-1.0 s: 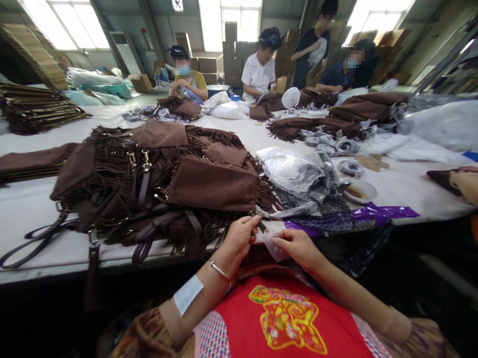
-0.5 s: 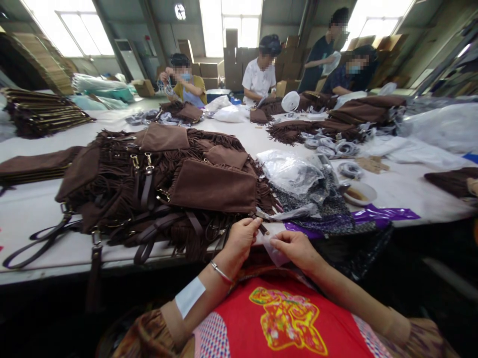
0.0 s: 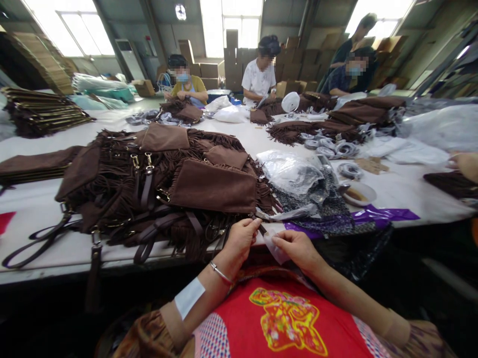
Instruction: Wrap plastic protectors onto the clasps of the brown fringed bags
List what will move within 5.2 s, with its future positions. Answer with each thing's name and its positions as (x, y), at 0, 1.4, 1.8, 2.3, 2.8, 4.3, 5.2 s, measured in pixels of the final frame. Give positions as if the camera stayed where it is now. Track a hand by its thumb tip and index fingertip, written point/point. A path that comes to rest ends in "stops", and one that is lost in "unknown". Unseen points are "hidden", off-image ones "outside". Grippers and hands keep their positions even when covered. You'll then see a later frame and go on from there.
brown fringed bag with wrist strap: (214, 187) (216, 190) (214, 190) (211, 191) (212, 191) (215, 197) (216, 199)
translucent plastic protector sleeve: (276, 248) (258, 232) (257, 233) (256, 232) (251, 229) (248, 238) (253, 234)
left hand: (263, 219)/(257, 229) (253, 213)/(250, 222) (256, 222)/(254, 229) (256, 225)/(253, 229) (255, 217)/(254, 228) (250, 234)/(249, 242) (261, 235)/(252, 244)
right hand: (272, 239)/(273, 245) (253, 218)/(256, 229) (250, 218)/(254, 225) (250, 219)/(251, 221) unknown

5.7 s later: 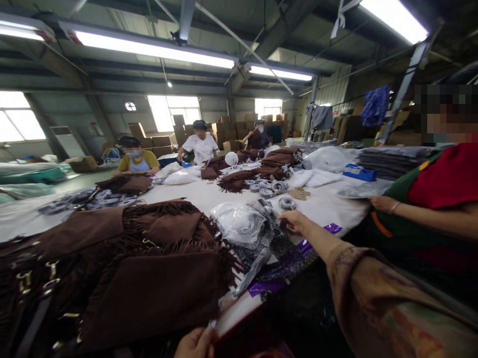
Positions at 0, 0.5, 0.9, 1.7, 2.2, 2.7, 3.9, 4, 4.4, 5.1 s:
brown fringed bag with wrist strap: (157, 297) (160, 295) (162, 294) (160, 298) (160, 298) (160, 301) (160, 305) (164, 304) (166, 300) (167, 306)
translucent plastic protector sleeve: (210, 330) (211, 329) (212, 329) (208, 339) (207, 341) (210, 342) (212, 342) (213, 344) (217, 348) (224, 354)
right hand: (278, 210)/(278, 213) (288, 227)/(289, 232) (257, 264)/(259, 267) (208, 336)/(220, 347) (211, 342)/(217, 352) (214, 342)/(216, 355) (211, 333)/(206, 341) (211, 328)/(207, 336) (219, 319)/(213, 327) outside

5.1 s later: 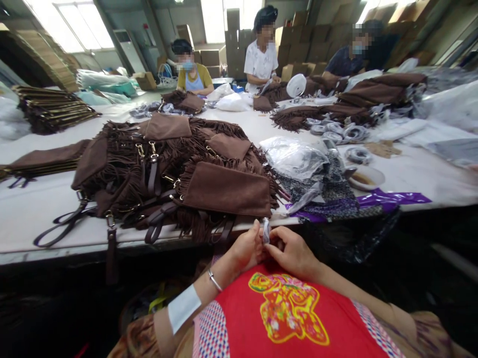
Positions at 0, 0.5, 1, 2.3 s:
left hand: (259, 221)/(277, 233) (259, 214)/(283, 226) (261, 213)/(282, 225) (268, 208)/(276, 212)
right hand: (270, 246)/(270, 243) (276, 241)/(269, 237) (280, 238)/(273, 239) (272, 234)/(273, 244)

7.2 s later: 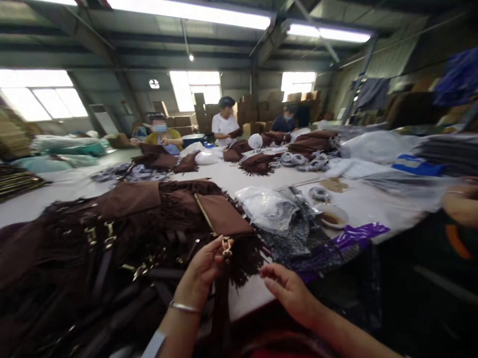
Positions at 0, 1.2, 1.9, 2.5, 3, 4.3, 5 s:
brown fringed bag with wrist strap: (223, 216) (230, 222) (232, 221) (230, 224) stops
translucent plastic protector sleeve: hidden hidden hidden hidden (304, 271) (290, 301) (296, 313)
left hand: (224, 240)/(228, 243) (252, 272)/(255, 275) (255, 271)/(256, 274) (254, 273)/(255, 277) (257, 276)/(259, 275) (266, 270)/(267, 271) (270, 285)/(271, 285)
right hand: (262, 282)/(258, 276) (297, 281)/(299, 294) (333, 212)/(333, 214) (306, 247)/(307, 253) (308, 268)/(308, 272) (282, 290)/(284, 297) (287, 296)/(287, 304)

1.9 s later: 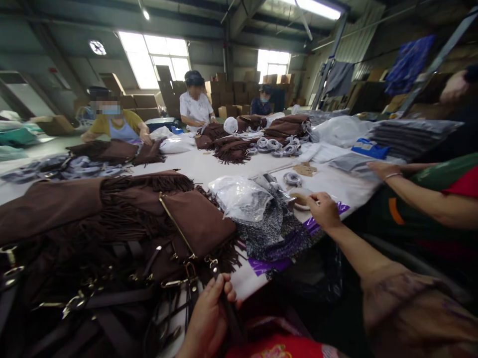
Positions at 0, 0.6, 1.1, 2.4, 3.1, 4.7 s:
brown fringed bag with wrist strap: (198, 222) (195, 225) (194, 227) (194, 230) stops
translucent plastic protector sleeve: hidden hidden (277, 268) (263, 304) (269, 315) (262, 317)
left hand: (226, 275)/(227, 277) (224, 280)/(226, 282) (227, 284)/(231, 279) (236, 277)/(238, 276) (241, 292)/(243, 290) (252, 300)/(255, 297)
right hand: (304, 199)/(304, 200) (279, 237)/(280, 243) (281, 266)/(281, 268) (255, 293)/(257, 299) (259, 300)/(260, 305) (255, 310)/(248, 302)

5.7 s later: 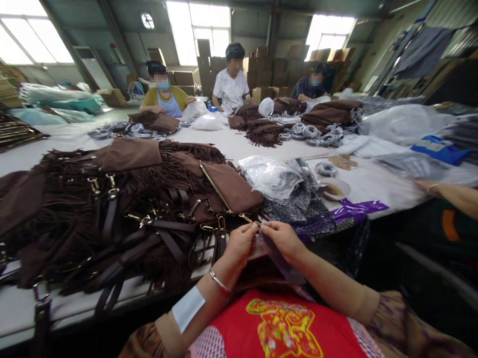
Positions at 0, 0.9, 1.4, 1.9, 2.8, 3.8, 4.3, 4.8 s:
translucent plastic protector sleeve: (280, 259) (272, 255) (266, 253) (261, 251) (271, 260) (270, 259) (258, 251) (256, 247)
right hand: (261, 227)/(259, 228) (264, 239)/(266, 251) (260, 244)/(261, 249) (263, 249)/(268, 256) (265, 248)/(263, 254) (261, 242)/(259, 251) (246, 227)/(245, 233) (243, 222)/(244, 228)

